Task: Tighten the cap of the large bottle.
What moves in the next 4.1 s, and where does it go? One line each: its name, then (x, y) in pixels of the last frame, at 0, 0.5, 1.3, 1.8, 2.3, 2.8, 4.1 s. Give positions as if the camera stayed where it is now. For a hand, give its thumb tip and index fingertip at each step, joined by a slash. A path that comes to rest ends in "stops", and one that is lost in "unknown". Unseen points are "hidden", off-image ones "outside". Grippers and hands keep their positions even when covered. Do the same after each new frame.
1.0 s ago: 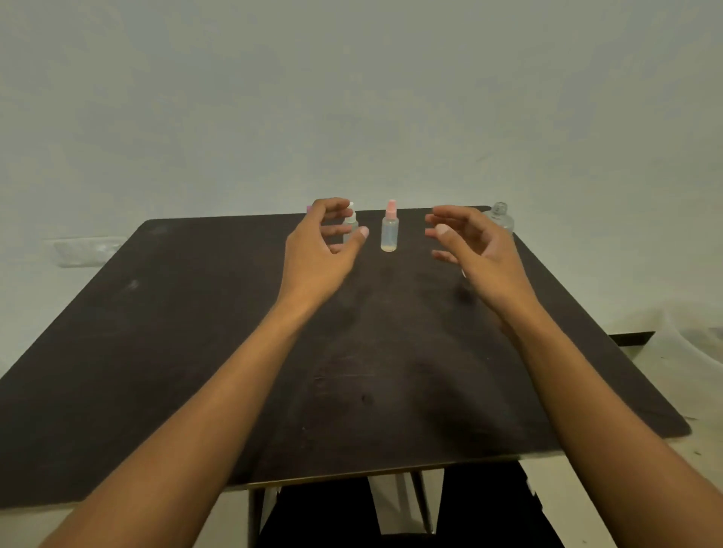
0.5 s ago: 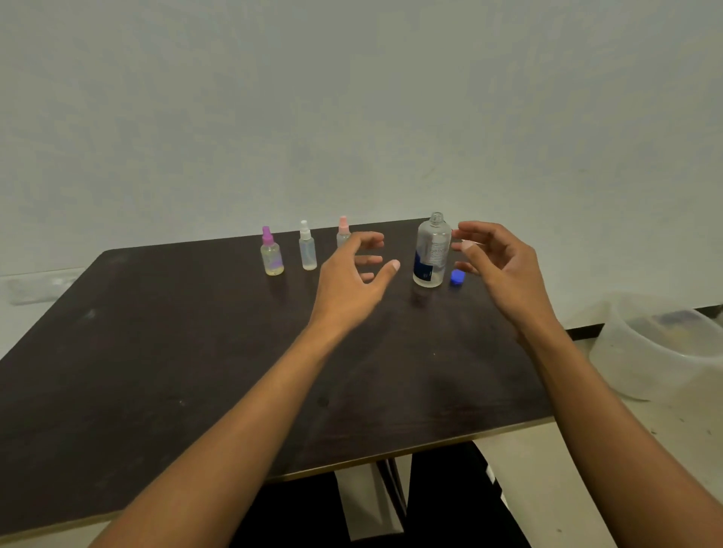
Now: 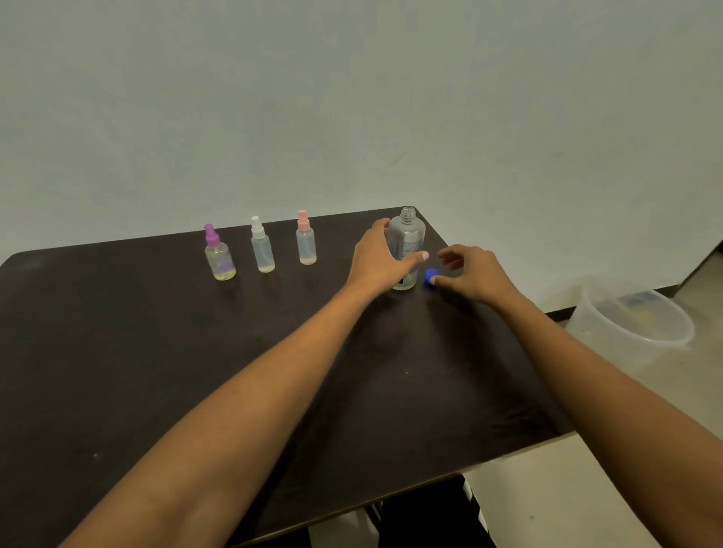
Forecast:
large clear plastic bottle: (406, 250) (398, 247) (373, 293) (373, 316) (376, 323) (379, 330) (385, 317)
blue bottle cap: (432, 277) (434, 242) (388, 217) (387, 240) (388, 246) (395, 261) (395, 245)
left hand: (427, 257)/(392, 226) (416, 254)/(388, 225) (401, 292)/(363, 231) (400, 310)/(363, 245) (402, 318)/(368, 255) (405, 325)/(372, 264) (407, 317)/(374, 257)
right hand: (430, 282)/(440, 259) (428, 253)/(437, 232) (401, 224)/(370, 208) (359, 229)/(374, 218) (372, 257)/(364, 226) (367, 268)/(376, 231) (387, 267)/(393, 232)

